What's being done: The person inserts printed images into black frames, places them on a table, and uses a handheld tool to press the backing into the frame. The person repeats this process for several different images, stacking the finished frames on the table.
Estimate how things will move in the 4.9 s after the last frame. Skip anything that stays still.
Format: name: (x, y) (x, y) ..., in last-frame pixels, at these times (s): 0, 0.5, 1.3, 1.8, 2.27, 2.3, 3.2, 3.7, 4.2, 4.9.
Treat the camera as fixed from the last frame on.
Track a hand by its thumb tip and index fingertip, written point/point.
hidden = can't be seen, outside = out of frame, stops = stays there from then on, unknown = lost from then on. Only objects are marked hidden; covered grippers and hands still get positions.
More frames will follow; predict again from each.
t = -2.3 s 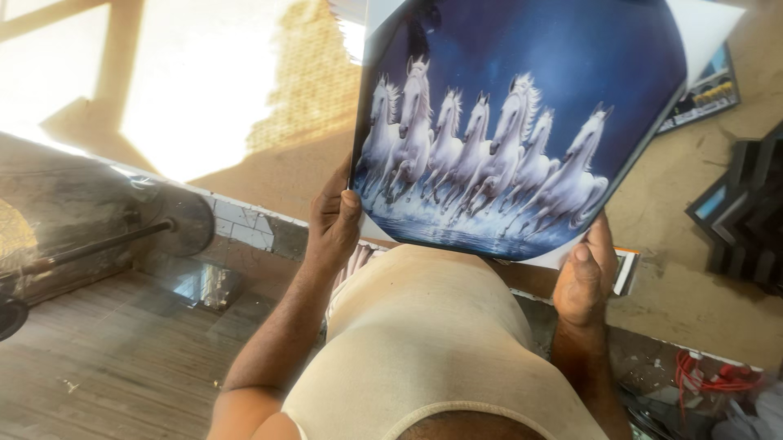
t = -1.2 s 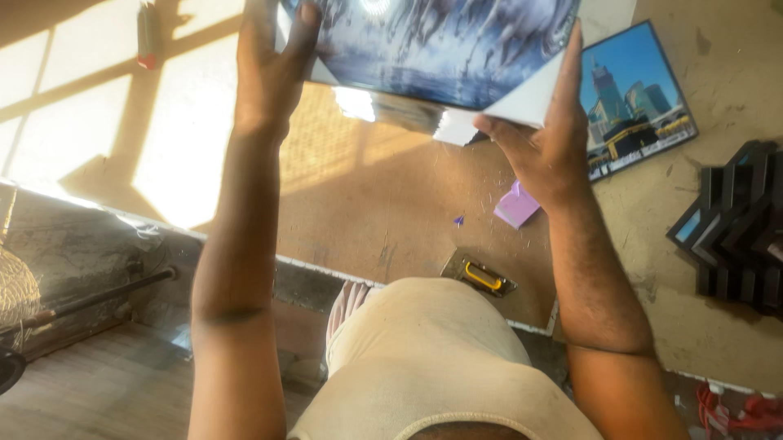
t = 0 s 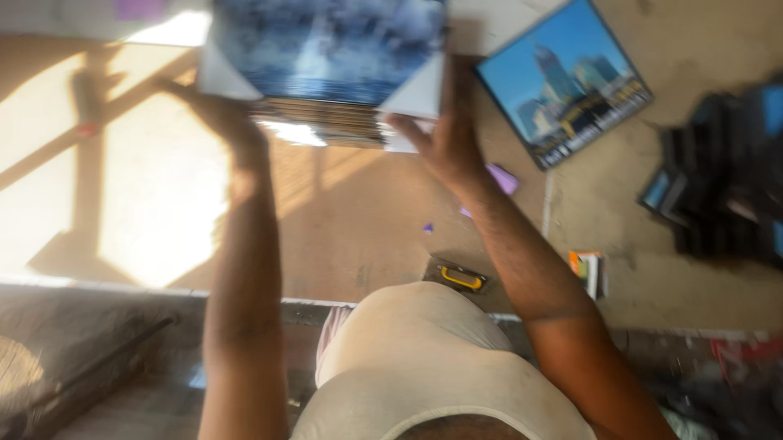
framed picture of brown, black and white horses: hidden outside (731, 204) (471, 258) (409, 280) (406, 279) (327, 308) (307, 302) (304, 301) (425, 263)
white and purple paper corner protector: hidden hidden hidden hidden (508, 195) (508, 195) (459, 240) (419, 262) (424, 292) (421, 278)
left hand: (167, 100)/(225, 56) (267, 227)/(288, 214) (357, 214)/(363, 211) (348, 240)/(358, 213) (348, 284)/(344, 264) (347, 284)/(342, 265) (405, 288)/(387, 250) (391, 283)/(376, 247) (413, 309)/(407, 290) (405, 298)/(406, 270)
right hand: (386, 122)/(430, 59) (685, 182)/(708, 181) (658, 255)/(637, 255) (489, 289)/(495, 252) (497, 216)/(503, 211) (497, 216)/(503, 210) (481, 265)/(491, 251) (439, 277)/(451, 263) (434, 308)/(445, 276) (475, 248)/(488, 247)

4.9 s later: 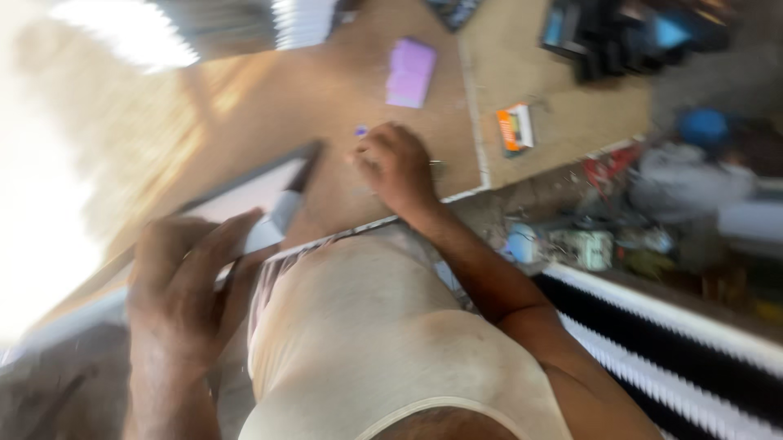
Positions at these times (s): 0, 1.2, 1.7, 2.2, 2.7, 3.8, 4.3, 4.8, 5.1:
framed picture of brown, black and white horses: (232, 214) (164, 213) (178, 204) (171, 190) (135, 280) (89, 285) (67, 313) (75, 306) (126, 245)
metal staple gun with yellow handle: hidden (277, 235) (264, 236) (287, 227) (287, 227) (287, 227) (287, 227) (338, 195) (355, 185)
white and purple paper corner protector: (275, 222) (280, 218) (288, 208) (287, 199) (249, 201) hidden hidden hidden hidden
white and purple paper corner protector: hidden hidden hidden (378, 84) (375, 78) (204, 233) (203, 251) (223, 252) (231, 222)
left hand: (263, 254)/(249, 219) (292, 231)/(279, 224) (300, 224)/(291, 216) (192, 299)/(181, 293) (153, 333)/(132, 328) (184, 263)/(132, 261) (204, 286)/(169, 272) (212, 281)/(182, 240) (250, 245)/(222, 226)
right hand: (352, 160)/(366, 155) (308, 233)/(323, 221) (301, 230)/(328, 219) (368, 138)/(391, 126) (391, 84)/(391, 81) (261, 221)/(270, 195) (229, 226)/(239, 216) (231, 201)/(257, 216) (344, 201)/(350, 172)

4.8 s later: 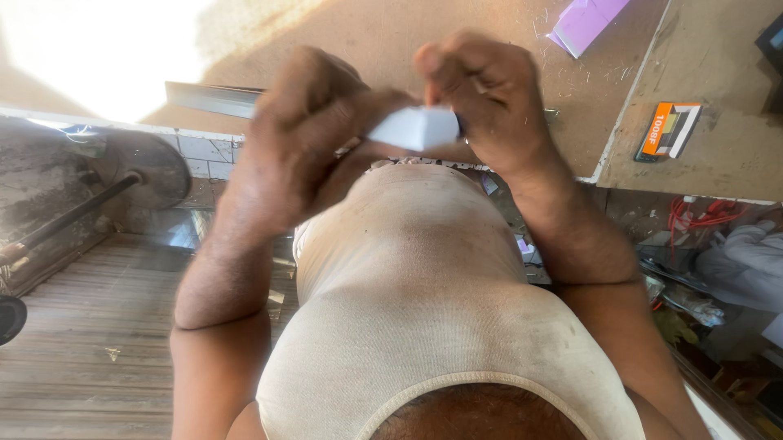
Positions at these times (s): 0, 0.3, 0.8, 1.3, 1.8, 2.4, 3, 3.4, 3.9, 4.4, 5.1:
framed picture of brown, black and white horses: (275, 105) (298, 64) (315, 73) (320, 80) (318, 75) (293, 37) (349, 88) (278, 49) (279, 53) (268, 81) (301, 56)
metal staple gun with yellow handle: (494, 125) (496, 121) (476, 137) (437, 134) (432, 127) (489, 115) (489, 115) (489, 115) (489, 115) (489, 115) (480, 109)
white and purple paper corner protector: (418, 127) (410, 97) (411, 104) (412, 109) (415, 107) (407, 96) (496, 68) hidden hidden hidden hidden
white and purple paper corner protector: hidden hidden hidden hidden hidden (594, 9) outside (471, 52) (435, 55) (427, 90) (413, 85)
left hand: (408, 154)/(406, 92) (409, 131)/(395, 96) (413, 123)/(405, 112) (416, 130)/(405, 118) (420, 131)/(406, 121) (272, 153)/(271, 150) (353, 107)/(338, 59) (406, 106)/outside (393, 66)/(364, 37) (408, 127)/(379, 79) (410, 123)/(399, 76)
right hand: (438, 75)/(440, 105) (477, 133)/(501, 106) (478, 151)/(489, 140) (427, 140)/(452, 142) (423, 138)/(447, 141) (544, 59)/(585, 39) (615, 6)/(616, 2) (492, 68)/(520, 47) (462, 71)/(488, 47) (446, 76)/(447, 70) (472, 102)/(498, 81)

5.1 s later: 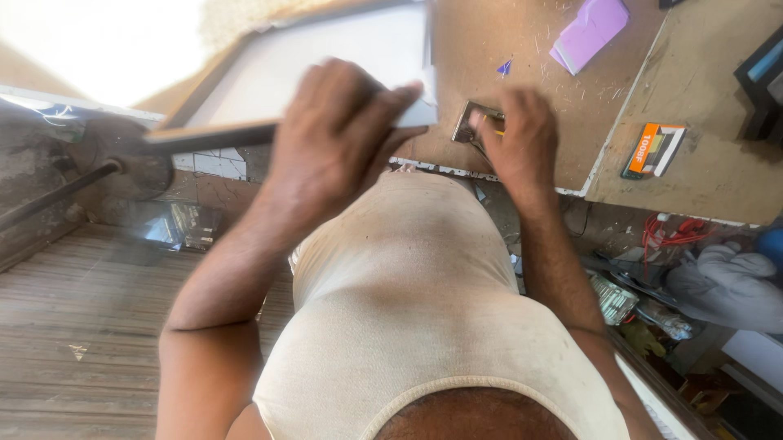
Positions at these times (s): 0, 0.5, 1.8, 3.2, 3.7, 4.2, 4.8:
framed picture of brown, black and white horses: (312, 71) (316, 77) (301, 50) (265, 86) (267, 94) (265, 112) (305, 60)
metal staple gun with yellow handle: (482, 125) (464, 145) (468, 129) (468, 129) (468, 129) (478, 126) (486, 124)
white and purple paper corner protector: hidden (222, 37) (206, 7) (143, 98) (138, 100) (163, 97) (212, 134)
white and purple paper corner protector: hidden hidden (582, 24) (446, 82) (398, 80) (416, 156) (422, 106)
left hand: (415, 138)/(406, 94) (418, 130)/(413, 118) (277, 151)/(274, 153) (376, 122)/(353, 41) (372, 123)/(355, 92) (400, 181)/(398, 110) (418, 133)/(404, 106)
right hand: (474, 117)/(500, 97) (465, 158)/(480, 156) (531, 73)/(565, 60) (453, 100)/(485, 68) (428, 121)/(459, 94) (411, 112)/(419, 144) (466, 148)/(489, 119)

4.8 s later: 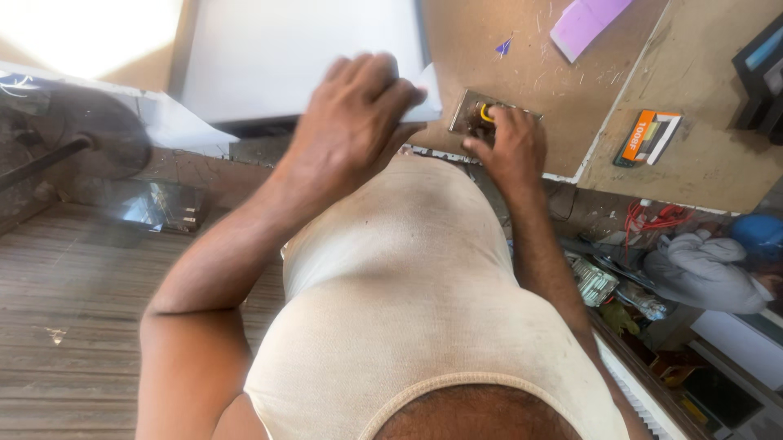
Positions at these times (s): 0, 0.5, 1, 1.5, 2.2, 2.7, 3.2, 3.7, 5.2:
framed picture of brown, black and white horses: (300, 46) (302, 49) (306, 52) (298, 46) (363, 48) (494, 52) outside outside outside
metal staple gun with yellow handle: (486, 115) (456, 120) (432, 116) (429, 115) (514, 116) (575, 127) stops
white and purple paper corner protector: (198, 130) (266, 137) (269, 139) (262, 138) hidden hidden hidden hidden hidden
white and purple paper corner protector: (425, 98) (410, 87) (412, 90) (404, 90) hidden hidden hidden hidden hidden
left hand: (422, 127)/(406, 98) (406, 106)/(399, 95) (413, 115)/(395, 107) (400, 117)/(397, 92) (295, 119)/(279, 103) (374, 110)/(362, 80) (364, 36)/outside outside outside
right hand: (465, 140)/(490, 109) (439, 132)/(468, 132) (414, 127)/(444, 128) (417, 124)/(442, 128) (508, 114)/(522, 87) (546, 167)/(648, 114) (673, 104)/(676, 70) outside outside

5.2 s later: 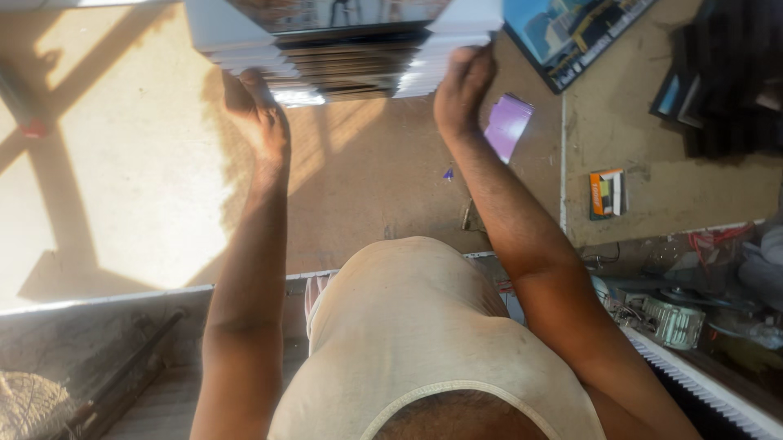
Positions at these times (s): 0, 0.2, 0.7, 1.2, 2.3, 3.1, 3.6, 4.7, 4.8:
framed picture with orange sunset: hidden hidden hidden hidden (701, 108) (363, 203) (372, 207) (326, 208) (326, 211)
white and purple paper corner protector: hidden hidden hidden hidden (470, 95) (470, 95) (462, 98) (414, 197) (413, 198)
left hand: (245, 72)/(259, 61) (251, 57)/(222, 36) (202, 31)/(174, 19) unknown
right hand: (465, 61)/(450, 56) (441, 44)/(459, 36) outside/(463, 24) (433, 11)/outside (675, 148)/(662, 136) (453, 176)/(470, 144) (450, 136)/(458, 127) (434, 206)/(446, 190) (434, 209)/(444, 193)

